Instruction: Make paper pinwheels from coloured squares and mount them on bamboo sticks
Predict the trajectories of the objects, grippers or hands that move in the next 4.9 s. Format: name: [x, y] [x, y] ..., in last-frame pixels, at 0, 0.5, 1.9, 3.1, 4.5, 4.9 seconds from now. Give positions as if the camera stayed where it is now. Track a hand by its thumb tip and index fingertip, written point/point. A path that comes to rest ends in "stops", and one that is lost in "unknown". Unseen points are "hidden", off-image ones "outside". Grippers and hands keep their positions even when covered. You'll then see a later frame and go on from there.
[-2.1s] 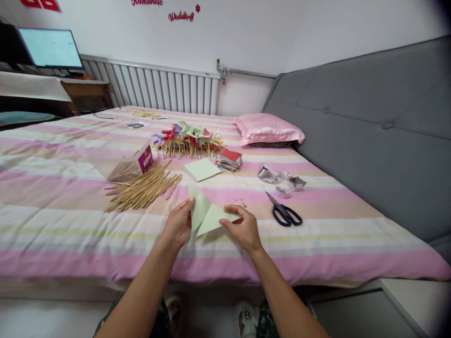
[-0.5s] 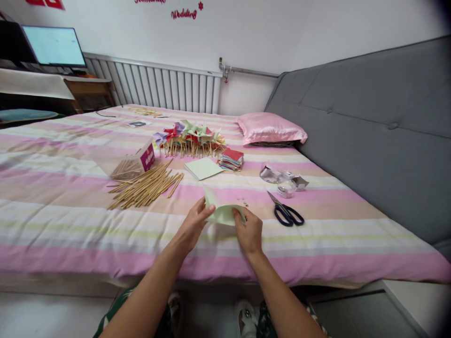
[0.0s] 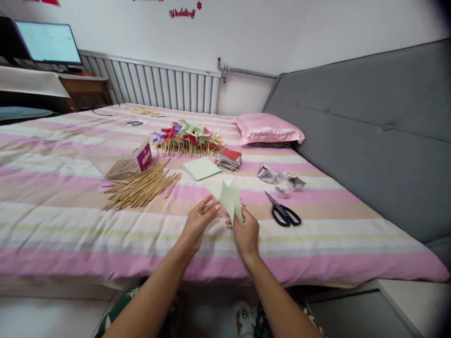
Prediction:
pale green pinwheel paper: [228, 200] [218, 208] [223, 203] [214, 219] [217, 217] [219, 219]
left hand: [221, 206]/[214, 196] [226, 210]/[212, 198] [214, 207]/[213, 198] [210, 214]/[209, 217] [216, 212]/[217, 218] [219, 217]/[220, 220]
right hand: [233, 210]/[229, 209] [223, 216]/[222, 219] [234, 206]/[230, 209] [233, 209]/[228, 208] [229, 219]/[229, 227] [229, 218]/[231, 228]

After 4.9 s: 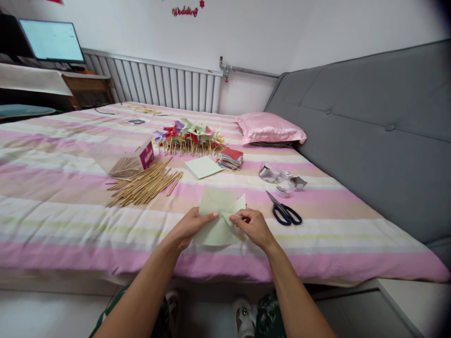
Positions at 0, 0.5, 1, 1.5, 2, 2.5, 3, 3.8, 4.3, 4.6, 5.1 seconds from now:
pale green pinwheel paper: [221, 216] [221, 216] [222, 213] [224, 211] [225, 219] [223, 216] [222, 215] [202, 203] [208, 205] [209, 202] [210, 202]
left hand: [222, 214]/[222, 217] [225, 217]/[224, 211] [225, 213]/[221, 209] [226, 211]/[223, 204] [219, 208]/[221, 209] [226, 214]/[220, 205] [225, 213]/[220, 205] [204, 201]/[200, 197] [209, 204]/[205, 201] [211, 203]/[206, 198] [212, 202]/[206, 197]
right hand: [231, 216]/[232, 225] [230, 216]/[232, 224] [230, 215]/[233, 210] [231, 211]/[232, 204] [234, 213]/[234, 205] [230, 213]/[232, 205] [233, 210]/[233, 203] [228, 223]/[222, 210] [217, 228]/[212, 223] [220, 214]/[220, 218] [221, 210]/[222, 213]

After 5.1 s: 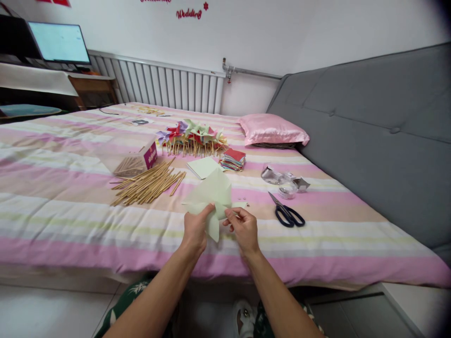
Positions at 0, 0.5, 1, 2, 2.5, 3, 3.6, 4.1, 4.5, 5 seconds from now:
pale green pinwheel paper: [214, 202] [215, 204] [215, 204] [197, 195] [197, 194] [194, 193] [181, 190] [180, 191] [179, 189] [185, 192]
dark-handled scissors: [285, 211] [285, 211] [285, 211] [282, 209] [282, 214] [268, 210] [214, 241] [210, 241] stops
left hand: [215, 202]/[209, 197] [217, 204]/[212, 201] [217, 204]/[212, 202] [197, 194]/[187, 190] [196, 193]/[186, 188] [194, 192]/[184, 188] [182, 189]/[170, 185] [181, 190]/[171, 186] [179, 189]/[169, 185] [185, 192]/[176, 189]
right hand: [225, 210]/[226, 213] [223, 212]/[224, 214] [223, 212]/[224, 214] [288, 216]/[294, 213] [276, 218]/[289, 224] [257, 214]/[260, 214] [211, 244]/[214, 259] [208, 241]/[209, 260] [207, 242]/[209, 261] [204, 239]/[206, 257]

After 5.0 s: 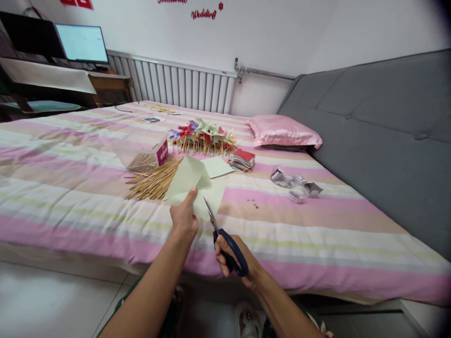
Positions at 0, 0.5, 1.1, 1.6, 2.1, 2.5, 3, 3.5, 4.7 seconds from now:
pale green pinwheel paper: [197, 189] [197, 189] [197, 189] [197, 189] [183, 185] [201, 190] [216, 197] [225, 200] [233, 202]
dark-handled scissors: [222, 237] [220, 237] [219, 237] [218, 237] [227, 238] [285, 216] [292, 225] stops
left hand: [197, 188]/[188, 186] [197, 189]/[189, 186] [197, 189]/[189, 186] [197, 188]/[189, 187] [185, 185]/[176, 182] [200, 189]/[193, 183] [215, 197]/[213, 191] [224, 201]/[219, 194] [236, 207]/[230, 200]
right hand: [216, 236]/[216, 254] [214, 236]/[217, 255] [213, 236]/[216, 255] [212, 236]/[216, 256] [218, 245]/[228, 252] [283, 221]/[290, 226] [235, 230]/[231, 212] [235, 218]/[234, 220] [239, 208]/[243, 223]

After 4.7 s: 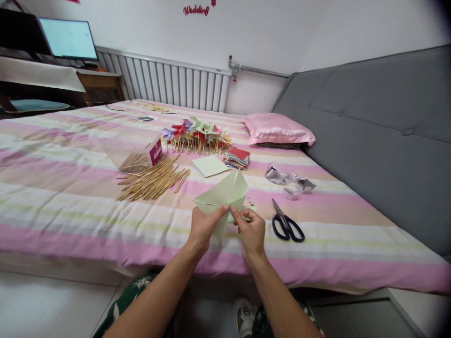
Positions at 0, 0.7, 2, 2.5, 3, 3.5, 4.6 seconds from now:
pale green pinwheel paper: [227, 201] [227, 202] [235, 217] [233, 226] [220, 210] [210, 202] [222, 202]
left hand: [229, 206]/[224, 199] [230, 206]/[225, 198] [214, 193]/[224, 204] [235, 221]/[233, 216] [221, 207]/[216, 203] [212, 200]/[207, 195] [223, 204]/[219, 200]
right hand: [233, 207]/[237, 221] [233, 208]/[239, 222] [243, 210]/[241, 205] [236, 221]/[232, 214] [247, 204]/[248, 199] [220, 230]/[214, 216] [228, 207]/[229, 215]

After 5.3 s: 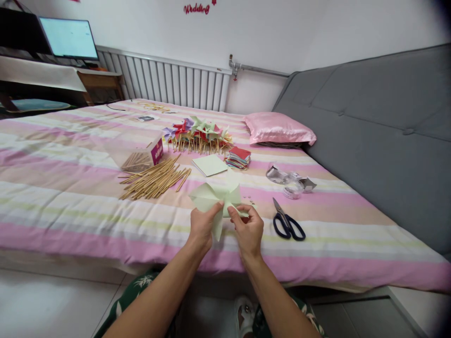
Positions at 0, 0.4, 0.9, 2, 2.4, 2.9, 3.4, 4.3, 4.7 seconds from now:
pale green pinwheel paper: [224, 202] [227, 203] [232, 208] [224, 223] [225, 220] [225, 221] [208, 204] [220, 207] [224, 208]
left hand: [224, 201]/[218, 196] [228, 204]/[222, 199] [228, 203]/[227, 202] [227, 218]/[223, 223] [226, 215]/[223, 220] [229, 217]/[224, 220] [211, 199]/[208, 199] [222, 204]/[220, 210] [226, 206]/[224, 211]
right hand: [230, 207]/[237, 210] [234, 205]/[237, 205] [237, 205]/[239, 200] [226, 219]/[226, 213] [227, 217]/[227, 217] [227, 216]/[227, 216] [224, 227]/[214, 216] [226, 210]/[225, 214] [228, 208]/[229, 215]

